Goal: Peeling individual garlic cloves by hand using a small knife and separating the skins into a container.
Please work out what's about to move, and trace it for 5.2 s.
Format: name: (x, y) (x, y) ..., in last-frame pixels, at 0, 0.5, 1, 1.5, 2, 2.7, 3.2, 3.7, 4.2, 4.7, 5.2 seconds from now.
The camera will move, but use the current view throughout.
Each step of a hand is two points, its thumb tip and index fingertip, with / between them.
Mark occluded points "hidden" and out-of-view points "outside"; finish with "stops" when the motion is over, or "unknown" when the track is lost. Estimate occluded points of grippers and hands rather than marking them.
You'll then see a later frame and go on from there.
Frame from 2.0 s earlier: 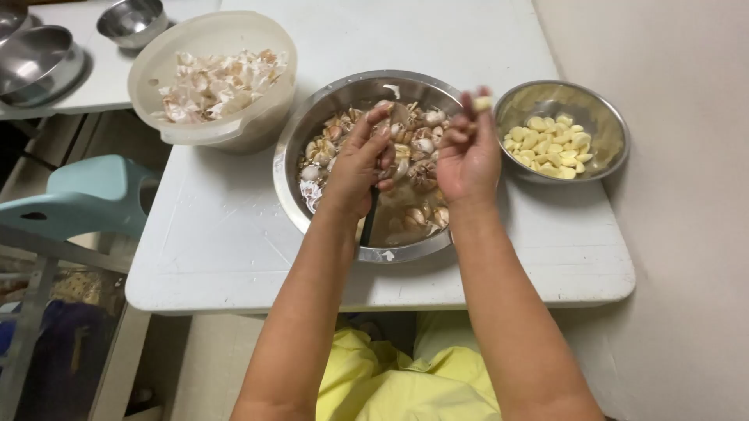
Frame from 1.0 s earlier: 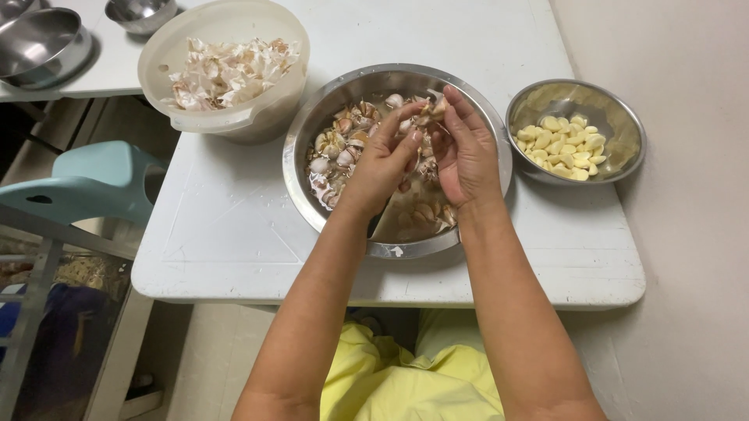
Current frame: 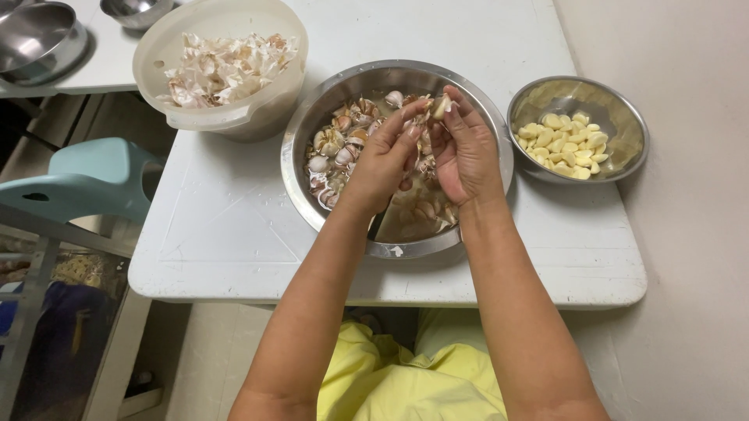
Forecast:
left hand: (412, 127)/(425, 100) (422, 130)/(427, 97) (417, 129)/(429, 101) (419, 129)/(431, 96) (410, 125)/(416, 100) (413, 125)/(415, 96) (413, 127)/(421, 101) (414, 129)/(423, 102) (419, 135)/(428, 108) (425, 142)/(438, 115) (426, 136)/(434, 101)
right hand: (449, 107)/(449, 90) (440, 109)/(443, 88) (433, 112)/(440, 95) (428, 114)/(438, 96) (431, 112)/(435, 93) (428, 108)/(434, 90) (447, 103)/(441, 88) (444, 107)/(444, 89) (457, 107)/(449, 90) (459, 107)/(450, 94) (445, 106)/(441, 96)

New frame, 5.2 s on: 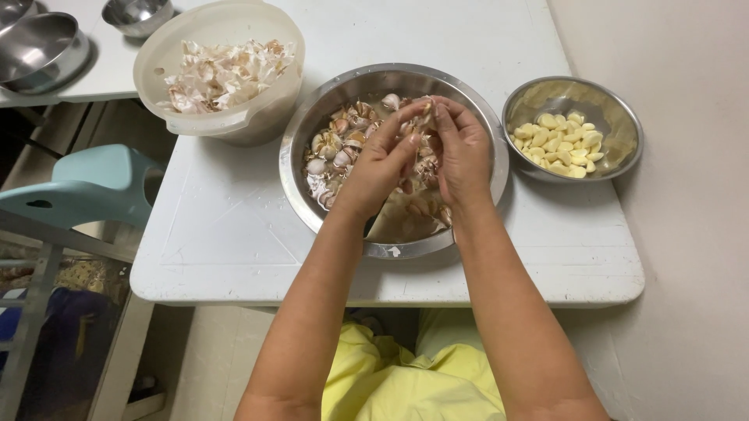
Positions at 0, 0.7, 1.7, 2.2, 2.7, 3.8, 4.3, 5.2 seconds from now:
small dark-handled knife: (391, 179) (391, 178) (316, 128) (276, 118) (236, 108) (372, 158) (380, 156) (367, 170)
garlic clove: (431, 109) (459, 113) hidden hidden hidden hidden hidden hidden
scrap of garlic skin: (431, 123) (420, 105) (298, 37) hidden hidden hidden hidden hidden
left hand: (419, 137)/(426, 103) (409, 132)/(417, 103) (301, 66)/(300, 32) (203, 79)/(211, 67) (230, 42)/(234, 31) (393, 124)/(396, 95) (400, 127)/(402, 104) (379, 114)/(382, 112)
right hand: (439, 107)/(434, 97) (469, 105)/(458, 93) (420, 137)/(417, 111) (409, 179)/(402, 169) (369, 166)/(346, 163) (402, 104)/(402, 97) (404, 110)/(402, 104) (400, 107)/(393, 97)

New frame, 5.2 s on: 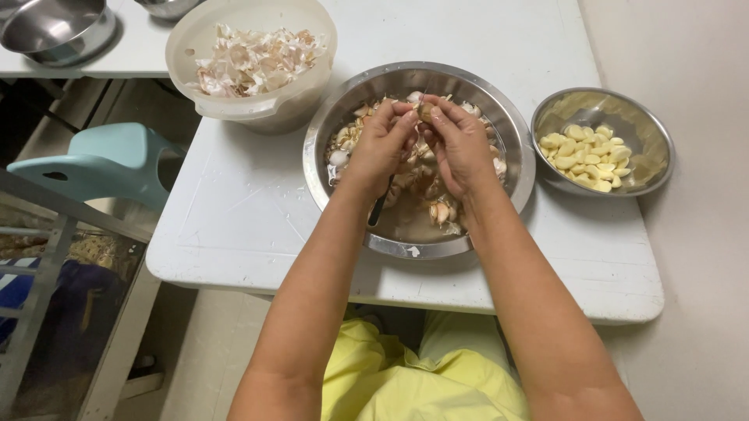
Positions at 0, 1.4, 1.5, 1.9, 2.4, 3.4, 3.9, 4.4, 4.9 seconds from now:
garlic clove: (425, 112) (436, 108) stops
left hand: (411, 111)/(414, 109) (420, 119)/(424, 103) (424, 123)/(427, 103) (425, 122)/(431, 100) (418, 121)/(428, 99) stops
right hand: (432, 106)/(426, 95) (440, 114)/(443, 89) (442, 111)/(447, 89) (439, 111)/(449, 89) (441, 106)/(448, 89) (442, 103)/(443, 88) (443, 100)/(443, 88) (428, 110)/(439, 93) (451, 100)/(442, 85)

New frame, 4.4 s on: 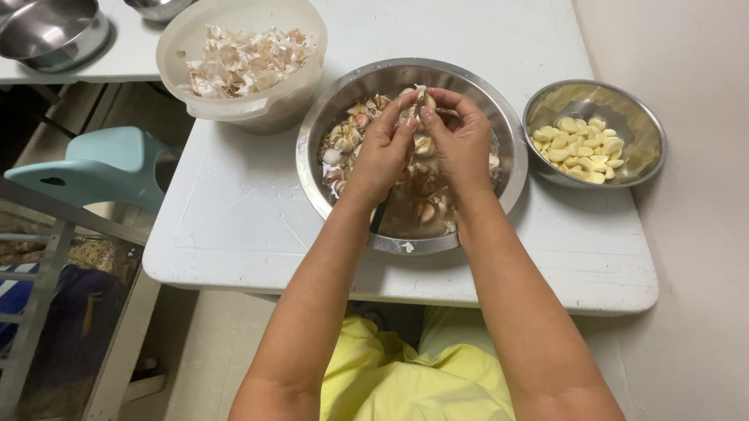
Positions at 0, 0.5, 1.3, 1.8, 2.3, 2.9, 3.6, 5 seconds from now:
garlic clove: (426, 103) (430, 104) (451, 103) (442, 99) (435, 103) (445, 101) (551, 100) hidden
right hand: (418, 105)/(428, 88) (440, 95)/(431, 80) (464, 95)/(453, 82) (452, 92)/(447, 82) (444, 93)/(442, 84) (457, 91)/(448, 87) (559, 116)/(544, 88) (430, 104)/(438, 93)

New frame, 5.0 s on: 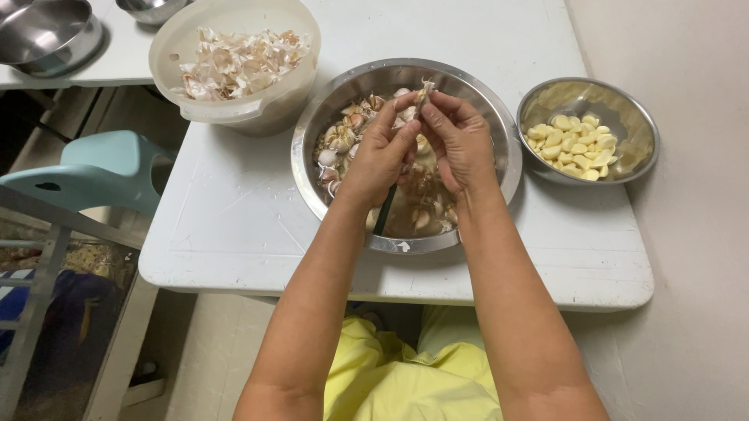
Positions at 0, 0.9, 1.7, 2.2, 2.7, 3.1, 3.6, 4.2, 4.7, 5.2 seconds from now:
garlic clove: (424, 96) (424, 99) (428, 99) (424, 99) (429, 99) (420, 101) (423, 100) (431, 100) (435, 112) (442, 107)
left hand: (413, 120)/(417, 91) (418, 122)/(418, 90) (417, 122)/(420, 91) (413, 116)/(422, 92) (406, 115)/(413, 92) (413, 119)/(413, 93) (407, 115)/(411, 96) (412, 115)/(416, 91) (423, 127)/(428, 102) (413, 121)/(419, 96)
right hand: (425, 103)/(432, 92) (428, 101)/(432, 89) (432, 99)/(438, 88) (431, 100)/(435, 89) (435, 101)/(435, 90) (419, 107)/(428, 87) (423, 100)/(427, 80) (443, 96)/(435, 85) (444, 101)/(434, 91) (455, 99)/(441, 86)

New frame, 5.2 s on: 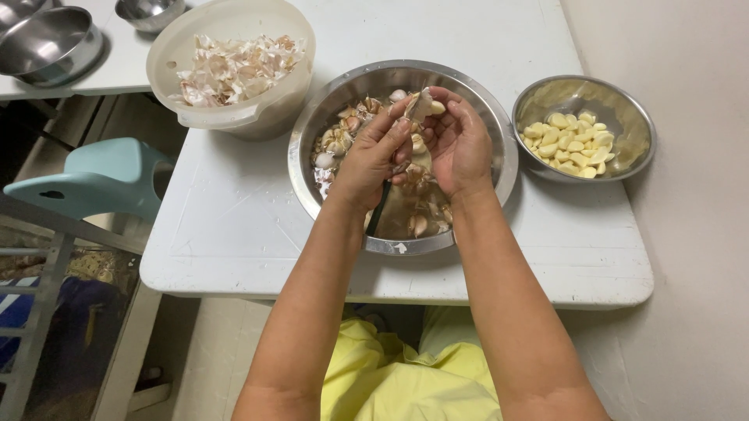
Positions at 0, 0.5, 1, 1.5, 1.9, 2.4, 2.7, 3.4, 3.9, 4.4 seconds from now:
small dark-handled knife: (392, 168) (391, 169) (386, 162) (380, 156) (337, 114) (235, 53) (227, 45) (220, 39) (215, 35) hidden
garlic clove: (435, 108) (432, 106) (424, 97) hidden hidden hidden hidden hidden hidden hidden
scrap of garlic skin: (421, 103) (419, 100) (394, 93) (377, 88) (329, 37) (247, 32) (234, 33) hidden hidden hidden
left hand: (407, 123)/(412, 98) (406, 122)/(410, 96) (390, 116)/(397, 86) (381, 109)/(383, 84) (330, 56)/(328, 34) (230, 69)/(229, 48) (230, 49)/(217, 15) (212, 31)/(212, 38) (204, 42)/(214, 28) (196, 63)/(205, 34)
right hand: (449, 100)/(435, 87) (433, 105)/(436, 83) (426, 105)/(446, 77) (526, 102)/(514, 89) (447, 103)/(450, 88) (394, 145)/(388, 130) (372, 158)/(367, 143) (375, 181)/(371, 181) (379, 169)/(370, 170) (375, 178)/(372, 165)

